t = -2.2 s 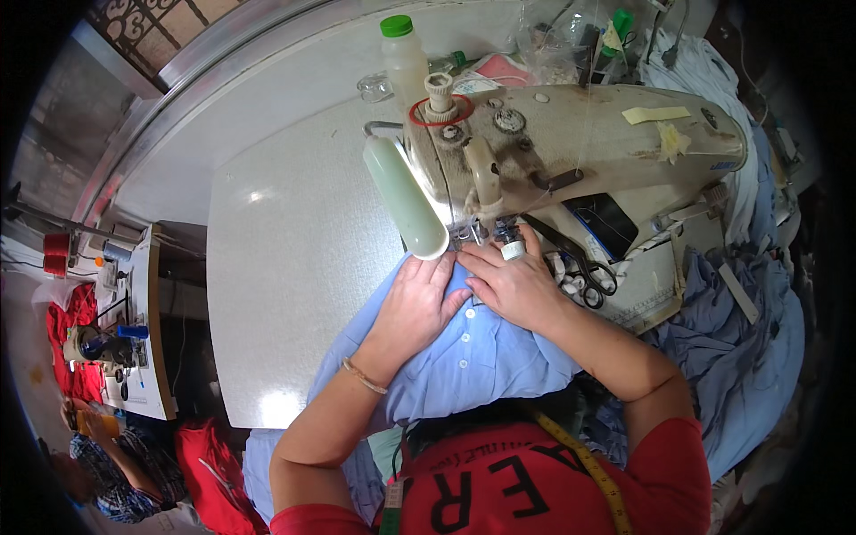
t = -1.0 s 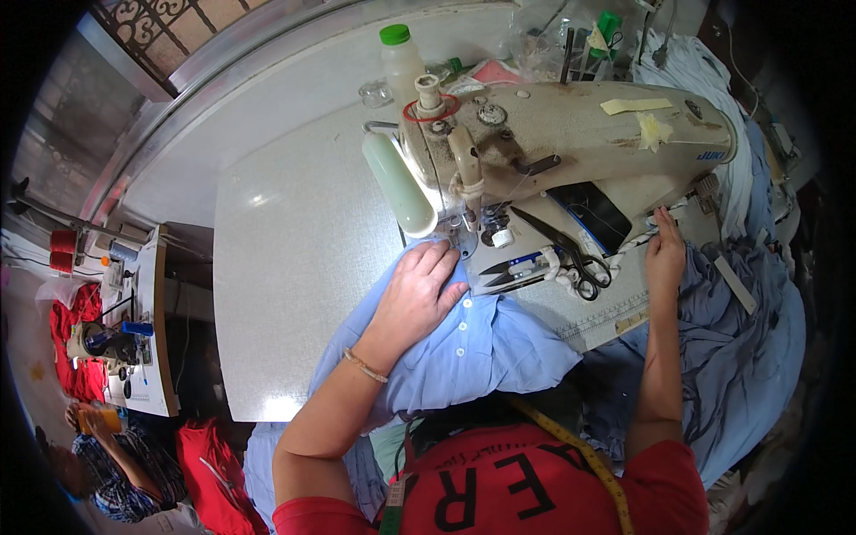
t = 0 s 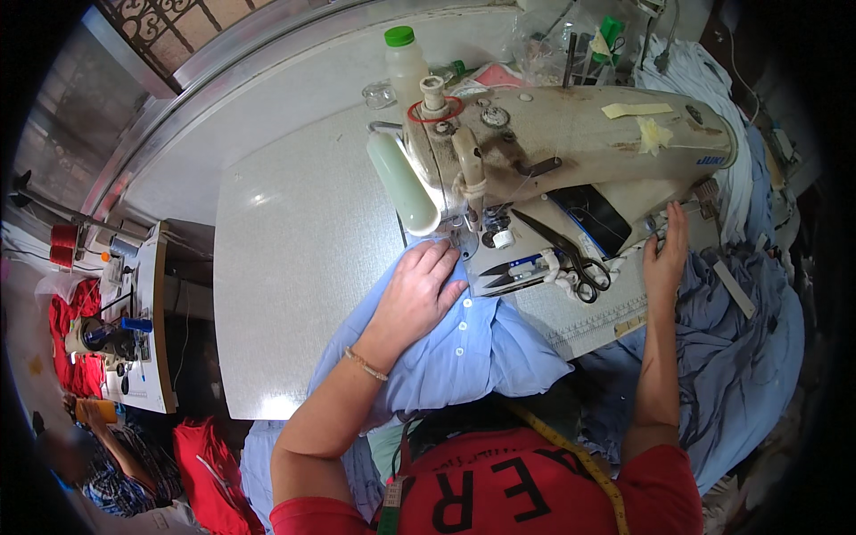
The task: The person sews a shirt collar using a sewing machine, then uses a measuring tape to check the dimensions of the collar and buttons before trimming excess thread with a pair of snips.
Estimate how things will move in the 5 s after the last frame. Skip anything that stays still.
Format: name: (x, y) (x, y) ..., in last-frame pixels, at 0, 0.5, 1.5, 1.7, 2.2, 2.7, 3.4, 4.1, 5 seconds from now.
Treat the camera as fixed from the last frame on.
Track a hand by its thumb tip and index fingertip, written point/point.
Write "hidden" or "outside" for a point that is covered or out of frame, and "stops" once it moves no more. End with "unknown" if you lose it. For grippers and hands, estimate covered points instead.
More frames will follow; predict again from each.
light blue buttoned shirt: (449, 353) (448, 353) (444, 347) (451, 343) (454, 347) (449, 345) (401, 362) stops
black and blue thread snips: (511, 272) (511, 272) (511, 272) (511, 272) (511, 272) (511, 272) (501, 280) (432, 279) (425, 282)
left hand: (461, 286)/(456, 253) (462, 285)/(456, 252) (449, 273)/(448, 249) (447, 240)/(442, 227) (447, 242)/(442, 228) (439, 241)/(430, 229) (389, 266)/(386, 251) (401, 277)/(397, 250) (404, 276)/(400, 250)
right hand: (658, 238)/(671, 203) (657, 241)/(658, 213) (695, 183)/(709, 162) (731, 111)/(734, 105) (732, 119)/(720, 123) (729, 146)/(718, 137) (522, 286)/(506, 270) (443, 286)/(451, 275) (434, 287)/(442, 280)

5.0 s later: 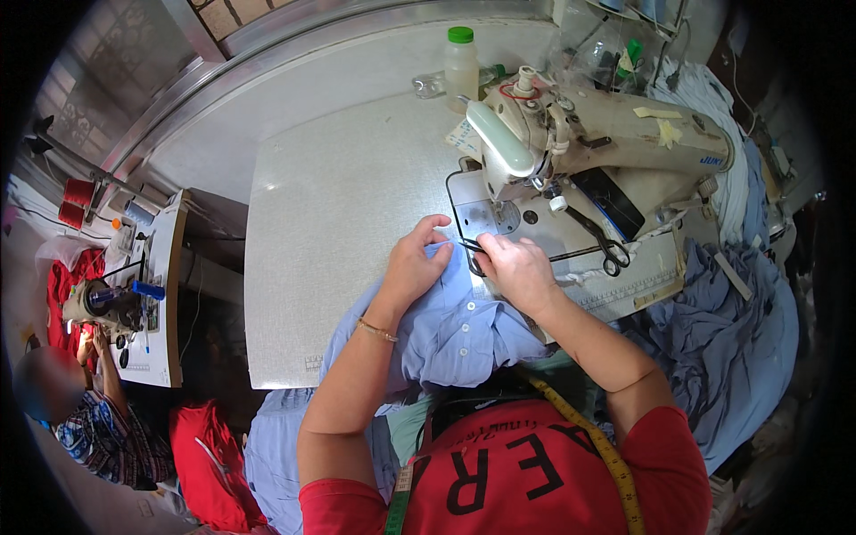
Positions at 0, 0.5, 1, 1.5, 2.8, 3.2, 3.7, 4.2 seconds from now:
black and blue thread snips: (476, 247) (466, 252) (479, 244) (497, 234) (479, 249) (475, 251) (474, 250) (468, 263)
left hand: (448, 247)/(445, 223) (448, 246)/(444, 221) (449, 243)/(454, 225) (446, 252)/(453, 242) (457, 267)/(458, 244) (453, 251)/(450, 252) (450, 257)/(448, 253) (449, 244)/(451, 255)
right hand: (478, 257)/(486, 251) (477, 260)/(481, 258) (475, 261)/(473, 236) (493, 252)/(500, 234) (462, 266)/(463, 220) (463, 267)/(463, 214) (463, 266)/(463, 215) (471, 277)/(479, 260)

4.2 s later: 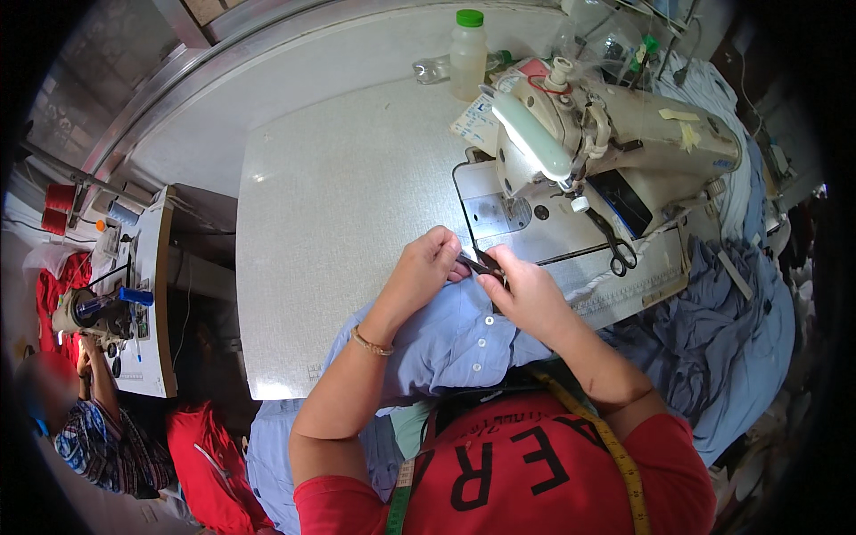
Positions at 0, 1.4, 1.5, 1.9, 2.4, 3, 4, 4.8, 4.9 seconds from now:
light blue buttoned shirt: (441, 345) (452, 338) (452, 339) (448, 337) (446, 341) (445, 342) (437, 321) (466, 315) (465, 317)
black and blue thread snips: (483, 265) (501, 244) (505, 246) (502, 248) (501, 250) (503, 251) (558, 223) stops
clear Sprite bottle with green label: (436, 68) (436, 68) (436, 68) (436, 68) (436, 68) (436, 68) (436, 68) (431, 52) (416, 42)
left hand: (457, 241)/(459, 253) (467, 250)/(467, 255) (467, 248)/(467, 254) (441, 227)/(435, 217) (458, 249)/(455, 249) (471, 264)/(466, 261) (444, 175)/(445, 168) (429, 79)/(409, 65) (427, 74)/(402, 65)
right hand: (483, 278)/(491, 259) (491, 257)/(502, 246) (485, 259)/(497, 234) (480, 263)/(486, 230) (480, 264)/(485, 228) (482, 264)/(488, 226) (461, 250)/(460, 250) (458, 255)/(456, 251) (457, 256)/(456, 253)

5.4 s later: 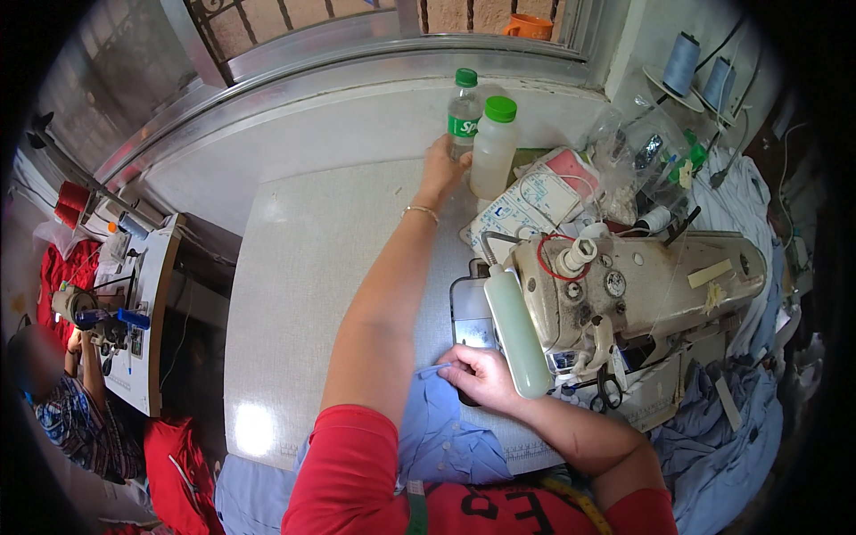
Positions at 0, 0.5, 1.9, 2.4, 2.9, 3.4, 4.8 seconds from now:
light blue buttoned shirt: (441, 433) (438, 431) (402, 412) (290, 431) (383, 375) (365, 382) (357, 389)
clear Sprite bottle with green label: (463, 118) (472, 120) (466, 176) stops
left hand: (471, 158)/(457, 138) (475, 188)/(453, 143) (374, 456)/(360, 428) (140, 388)/(128, 354) (371, 352)/(353, 311) (369, 406)/(343, 375) (432, 449)/(416, 438)
right hand: (441, 372)/(439, 367) (442, 371)/(440, 366) (439, 344)/(436, 341) (461, 377)/(456, 374) (514, 382)/(518, 351) (525, 419)/(523, 407) (500, 411)/(489, 396)

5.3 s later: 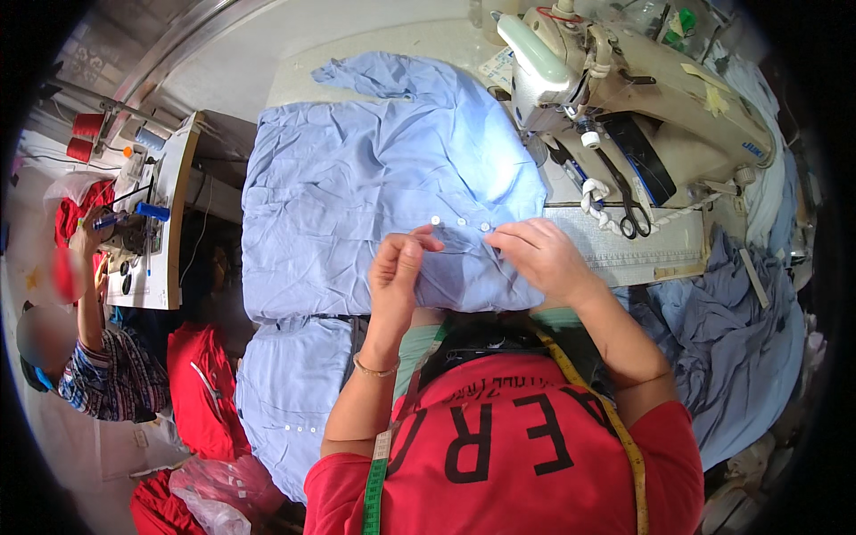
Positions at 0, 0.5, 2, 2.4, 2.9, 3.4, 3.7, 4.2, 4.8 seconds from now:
light blue buttoned shirt: (385, 198) (373, 200) (405, 185) (404, 187) (405, 190) (404, 189) (399, 194) (395, 189) (395, 187)
left hand: (416, 244)/(425, 252) (385, 361)/(381, 362) (421, 230)/(419, 214) (406, 236)/(409, 229) (395, 251)/(403, 250) (391, 259)/(402, 257) (393, 257)/(402, 252) (353, 213)/(346, 179) (475, 230)/(487, 210)
right hand: (507, 258)/(494, 238) (504, 248)/(498, 237) (523, 238)/(511, 198) (524, 238)/(500, 222) (537, 275)/(528, 270) (546, 261)/(538, 254) (550, 274)/(551, 260) (503, 250)/(507, 231) (502, 249)/(516, 215)

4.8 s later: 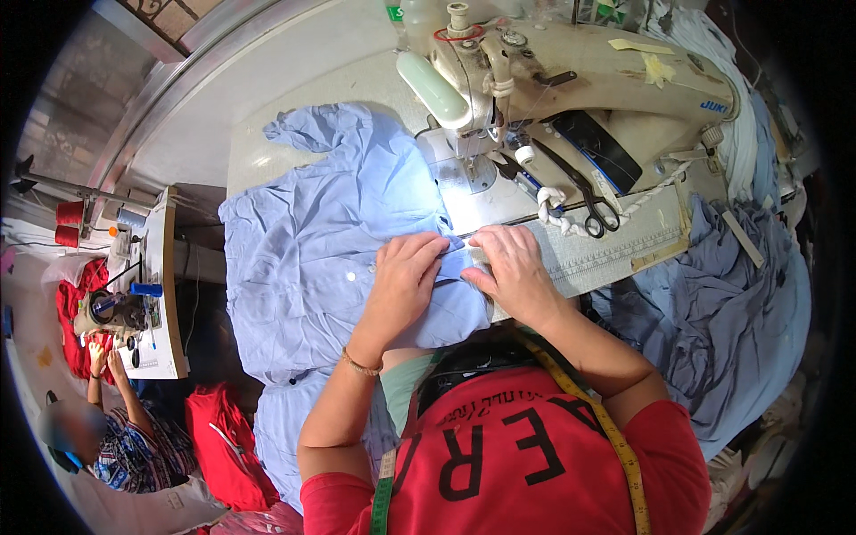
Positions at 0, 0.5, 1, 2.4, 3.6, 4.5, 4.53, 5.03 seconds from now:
left hand: (437, 265)/(444, 243) (443, 249)/(449, 238) (362, 309)/(350, 282) (409, 302)/(401, 274) (402, 306)/(394, 276) (397, 316)/(389, 288) stops
right hand: (468, 276)/(474, 241) (465, 276)/(465, 247) (470, 278)/(468, 258) (473, 276)/(465, 251) (469, 283)/(466, 250) (467, 284)/(471, 263) stops

